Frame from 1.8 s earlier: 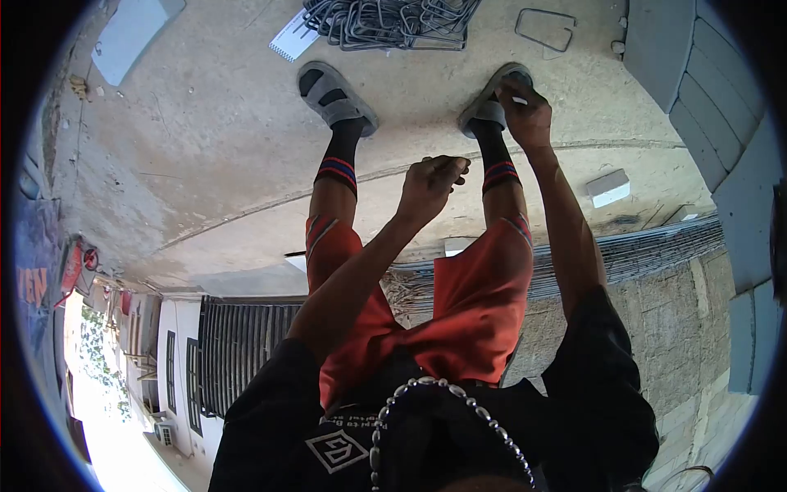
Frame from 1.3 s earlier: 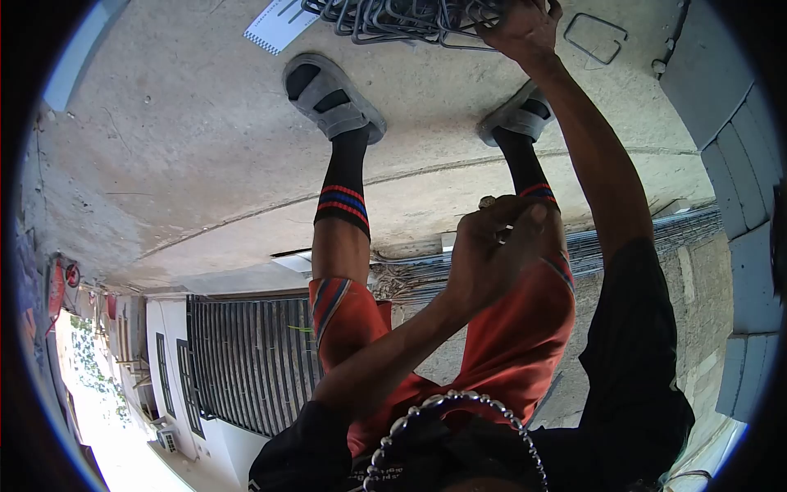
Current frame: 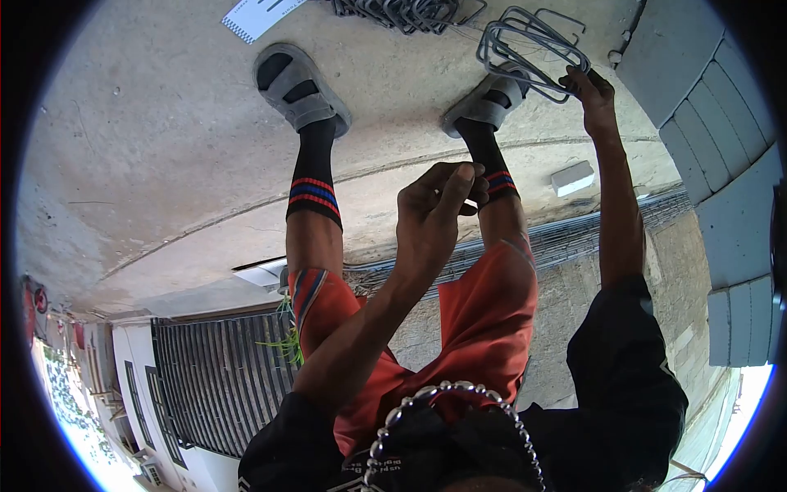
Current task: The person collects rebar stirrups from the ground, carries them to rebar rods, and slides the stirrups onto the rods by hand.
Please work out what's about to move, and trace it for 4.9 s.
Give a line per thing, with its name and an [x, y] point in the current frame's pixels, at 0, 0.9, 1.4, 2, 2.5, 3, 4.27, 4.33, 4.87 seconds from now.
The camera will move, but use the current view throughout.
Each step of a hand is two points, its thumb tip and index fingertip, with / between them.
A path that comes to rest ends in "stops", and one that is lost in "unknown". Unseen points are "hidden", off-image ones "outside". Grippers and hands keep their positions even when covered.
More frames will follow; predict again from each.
small bundle of rebar stirrups: [531, 53] [596, 193] [494, 167] [476, 154] [467, 119] [363, 112] [378, 104] [379, 103] [365, 105]
large bundle of rebar stirrups: hidden hidden hidden hidden hidden [455, 9] [492, 40] [470, 39] outside
thin tie wire: hidden [552, 94] [227, 178] [184, 99] stops
left hand: [466, 170]/[478, 174] [512, 162]/[492, 151] [304, 151]/[337, 131] [522, 220]/[494, 180] [503, 181]/[498, 183] [381, 130]/[398, 144] [392, 125]/[411, 139] [393, 126]/[410, 140] [377, 131]/[394, 143]
right hand: [571, 72]/[567, 72] [632, 225]/[621, 229] [517, 190]/[511, 191] [479, 207]/[489, 203] [503, 219]/[513, 185] [434, 18]/[441, 18] [473, 24]/[476, 39] [453, 21]/[456, 33] outside

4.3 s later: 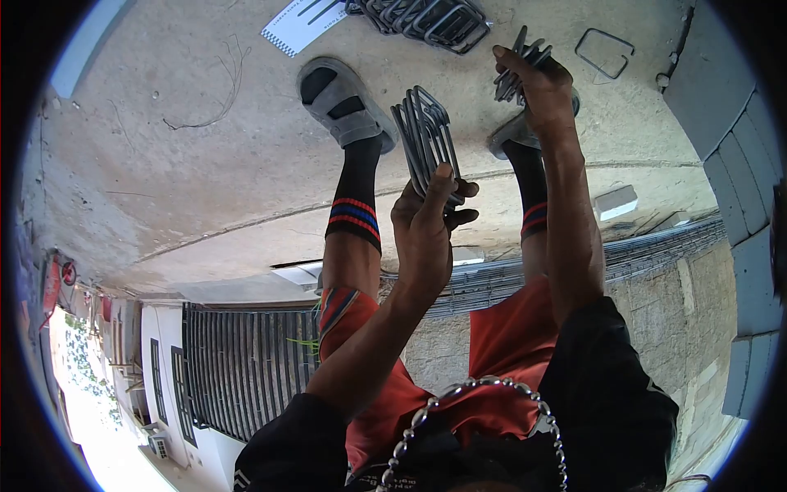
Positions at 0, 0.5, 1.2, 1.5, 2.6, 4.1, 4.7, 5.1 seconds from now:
small bundle of rebar stirrups: [427, 140] [412, 142] [417, 148] [388, 142] [448, 140] outside outside outside
large bundle of rebar stirrups: [521, 68] [451, 20] [455, 27] [456, 35] [496, 74] outside outside outside
left hand: [440, 168]/[457, 180] [424, 172]/[440, 183] [423, 176]/[445, 185] [388, 172]/[410, 179] [469, 161]/[468, 158] outside outside outside
right hand: [504, 47]/[507, 59] [424, 4]/[442, 4] [433, 12]/[451, 8] outside [498, 88]/[503, 85] outside outside outside

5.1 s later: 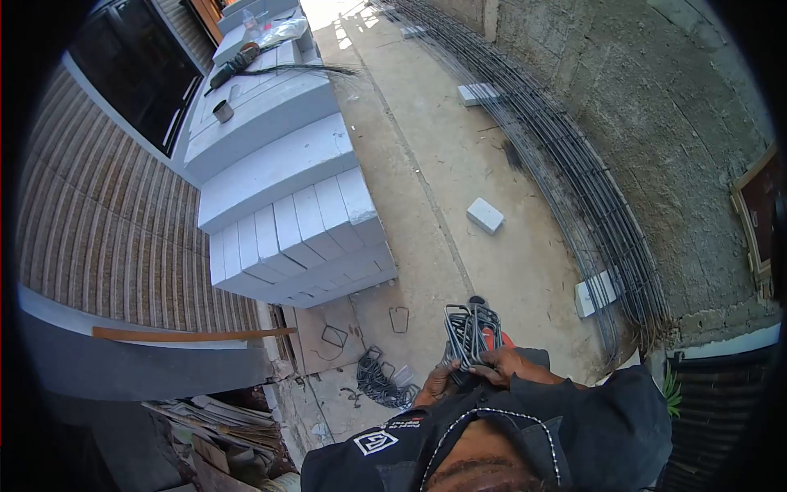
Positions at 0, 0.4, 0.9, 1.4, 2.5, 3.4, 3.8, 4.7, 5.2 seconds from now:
small bundle of rebar stirrups: [457, 339] [492, 239] [486, 131] [437, 39] outside outside outside outside outside
large bundle of rebar stirrups: [480, 332] [518, 226] [506, 124] [448, 33] outside outside outside outside outside
left hand: [455, 360]/[471, 358] [492, 256]/[496, 261] [483, 128]/[490, 142] [440, 35]/[446, 43] outside outside outside outside outside
right hand: [473, 370]/[484, 370] [514, 251]/[520, 253] [498, 125]/[502, 131] [449, 35]/[452, 35] outside outside outside outside outside

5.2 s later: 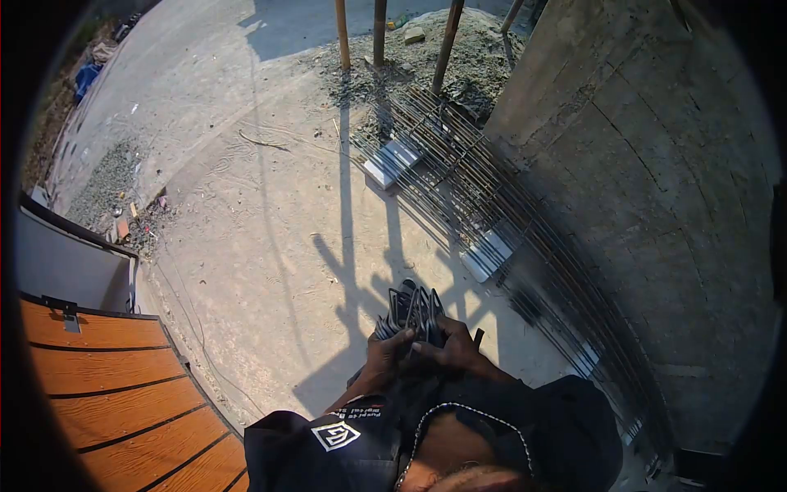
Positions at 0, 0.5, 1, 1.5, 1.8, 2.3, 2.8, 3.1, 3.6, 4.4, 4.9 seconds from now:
small bundle of rebar stirrups: [396, 317] [379, 165] [359, 90] [335, 101] [329, 127] [324, 136] [331, 147] [322, 145] [301, 142] [320, 152] [320, 152]
large bundle of rebar stirrups: [424, 312] [404, 164] [378, 87] [352, 106] [343, 126] [337, 137] [345, 146] [351, 152] [349, 150] [348, 148] [347, 166]
left hand: [410, 331]/[411, 324] [392, 165]/[394, 175] [371, 88]/[371, 102] [348, 103]/[339, 110] [338, 129]/[338, 132] [328, 134]/[330, 139] [327, 142]/[329, 143] [318, 140]/[320, 144] [302, 135]/[302, 139] [334, 149]/[336, 158] [345, 161]/[349, 165]
right hand: [416, 348]/[419, 329] [392, 180]/[399, 179] [361, 92]/[369, 95] [346, 110]/[351, 108] [340, 129]/[343, 129] [337, 142]/[337, 139] [345, 150]/[346, 149] [350, 153]/[351, 153] [348, 151]/[350, 152] [347, 154]/[348, 151] [346, 180]/[344, 174]

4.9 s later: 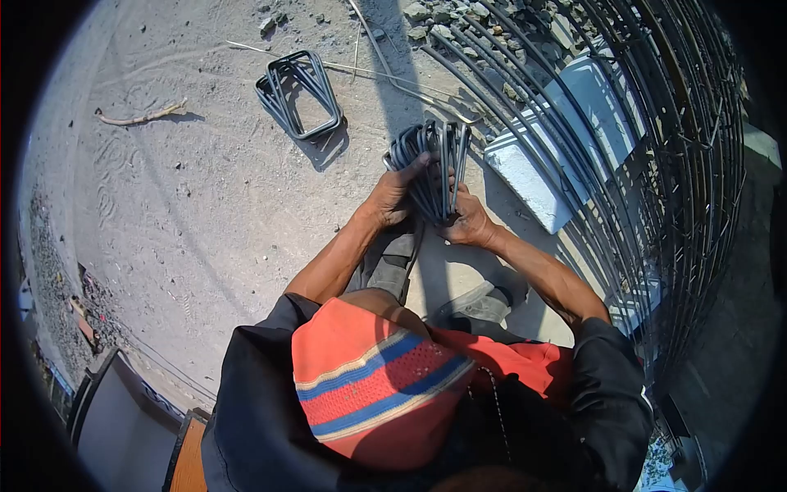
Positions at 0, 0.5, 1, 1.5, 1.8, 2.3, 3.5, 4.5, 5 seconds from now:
large bundle of rebar stirrups: [430, 166] [439, 172] [428, 164] [428, 167] [429, 168] [425, 164] [425, 152] [403, 23] [467, 17]
bunch of long rebar rods: [578, 160] [578, 160] [578, 160] [578, 160] [578, 160] [578, 160] [578, 160] [562, 163] [549, 171]
left hand: [426, 158]/[439, 161] [448, 162]/[468, 159] [440, 156]/[443, 149] [440, 172]/[433, 164] [433, 164]/[428, 166] [425, 158]/[434, 153] [445, 162]/[458, 152] outside/[433, 11] outside/[501, 19]
right hand: [435, 226]/[424, 206] [443, 237]/[445, 216] [453, 188]/[448, 186] [455, 188]/[456, 181] [448, 192]/[452, 185] [443, 196]/[446, 171] [436, 184]/[442, 195] [483, 91]/[524, 53] [486, 99]/[524, 55]

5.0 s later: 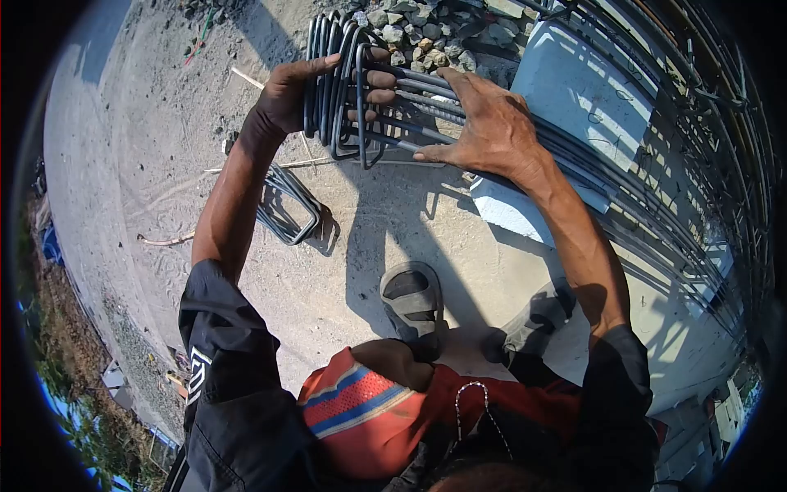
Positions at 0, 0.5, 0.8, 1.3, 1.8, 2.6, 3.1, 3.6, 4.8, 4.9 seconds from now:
large bundle of rebar stirrups: [341, 90] [383, 111] [460, 134] [489, 151] [509, 167] [520, 146] [650, 221] [687, 244] [680, 235] [671, 235]
bunch of long rebar rods: [572, 160] [576, 166] [598, 182] [598, 182] [598, 182] [600, 210] [618, 210] [615, 205] [694, 236] [694, 236]
left hand: [331, 57]/[387, 55] [377, 75]/[429, 93] [469, 97]/[512, 126] [491, 92]/[525, 129] [513, 98]/[537, 145] [502, 67]/[533, 114] [660, 150]/[657, 212] [707, 222]/[693, 257] [687, 271]/[675, 270] [668, 282]/[672, 251]
right hand: [426, 153]/[451, 72] [441, 150]/[450, 82] [507, 137]/[523, 96] [491, 210]/[518, 158] [658, 315]/[639, 303] [689, 267]/[692, 235] [697, 275]/[703, 240] [692, 257]/[696, 221] [663, 261]/[684, 250] [669, 261]/[684, 253]

